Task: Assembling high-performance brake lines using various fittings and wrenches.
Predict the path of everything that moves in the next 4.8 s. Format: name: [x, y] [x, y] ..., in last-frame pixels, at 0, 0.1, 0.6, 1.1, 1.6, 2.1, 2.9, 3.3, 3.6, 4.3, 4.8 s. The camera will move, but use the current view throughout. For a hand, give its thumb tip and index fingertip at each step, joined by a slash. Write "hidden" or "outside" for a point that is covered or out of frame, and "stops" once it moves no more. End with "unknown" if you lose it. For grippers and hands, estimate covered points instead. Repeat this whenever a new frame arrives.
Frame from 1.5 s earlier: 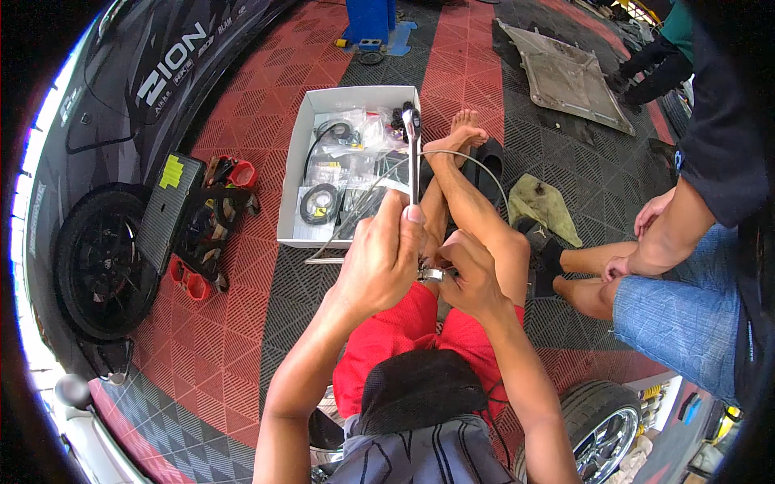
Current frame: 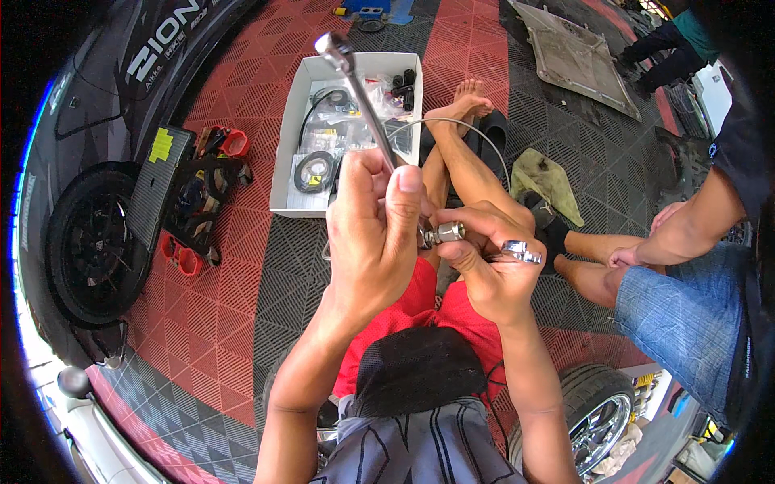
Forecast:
large chrome ratcheting wrench: [377, 131] [362, 144] [336, 132] [336, 117] [317, 131] [332, 134] [384, 122] [375, 108] [383, 110] [386, 103] [375, 99]
smaller chrome combination wrench: [506, 250] [505, 252] [462, 222] hidden hidden hidden [429, 286] [446, 295] [434, 306] [450, 296] [445, 294]
braided brake line with metal fitting: [443, 232] [443, 230] [425, 217] [428, 221] [421, 253] [431, 248] [443, 223] [437, 213] [446, 227] [448, 209] [442, 193]
left hand: [404, 165]/[402, 180] [404, 175]/[395, 185] [375, 154]/[374, 171] [370, 142]/[378, 168] [354, 166]/[366, 179] [367, 170]/[376, 177] [410, 160]/[405, 165] [395, 142]/[396, 159] [400, 143]/[403, 164] [405, 132]/[405, 154] [396, 113]/[410, 143]
right hand: [436, 247]/[438, 214] [435, 247]/[439, 215] [476, 220]/[457, 214] [444, 237]/[432, 203] [425, 261]/[421, 215] [430, 264]/[426, 220] [446, 244]/[465, 228] [449, 284]/[443, 250] [444, 305]/[418, 265] [407, 287]/[433, 270] [401, 278]/[428, 269]

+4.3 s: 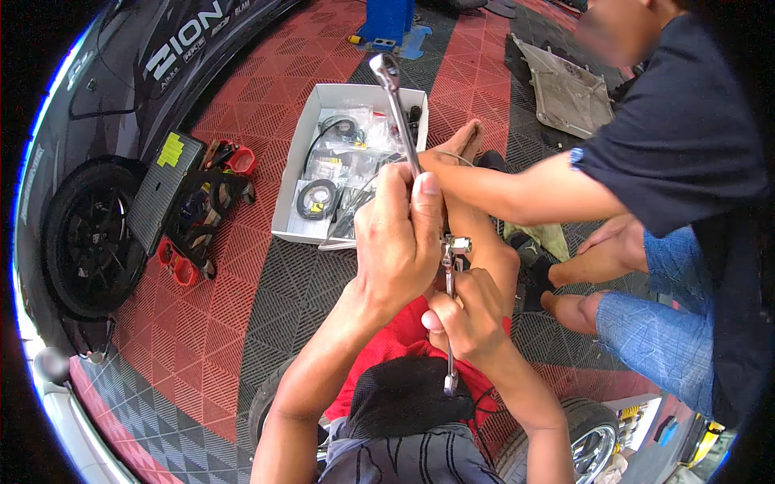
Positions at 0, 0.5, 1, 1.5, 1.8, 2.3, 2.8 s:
large chrome ratcheting wrench: [411, 150] [401, 145] [395, 141] [399, 147] [398, 137] [412, 148] [415, 147]
smaller chrome combination wrench: [451, 322] [447, 320] [451, 324] [453, 333] [448, 325] [438, 325] [464, 348]
braided brake line with metal fitting: [455, 246] [451, 232] [453, 232] [453, 232] [455, 221] [454, 230] [464, 246]
left hand: [425, 177]/[422, 196] [419, 160]/[426, 186] [409, 145]/[424, 197] [411, 158]/[422, 194] [410, 150]/[423, 186] [424, 168]/[423, 190] [428, 167]/[444, 202]
right hand: [413, 312]/[436, 298] [409, 304]/[433, 297] [413, 301]/[437, 302] [422, 297]/[431, 306] [419, 279]/[428, 295] [412, 288]/[429, 288] [428, 311]/[444, 315]

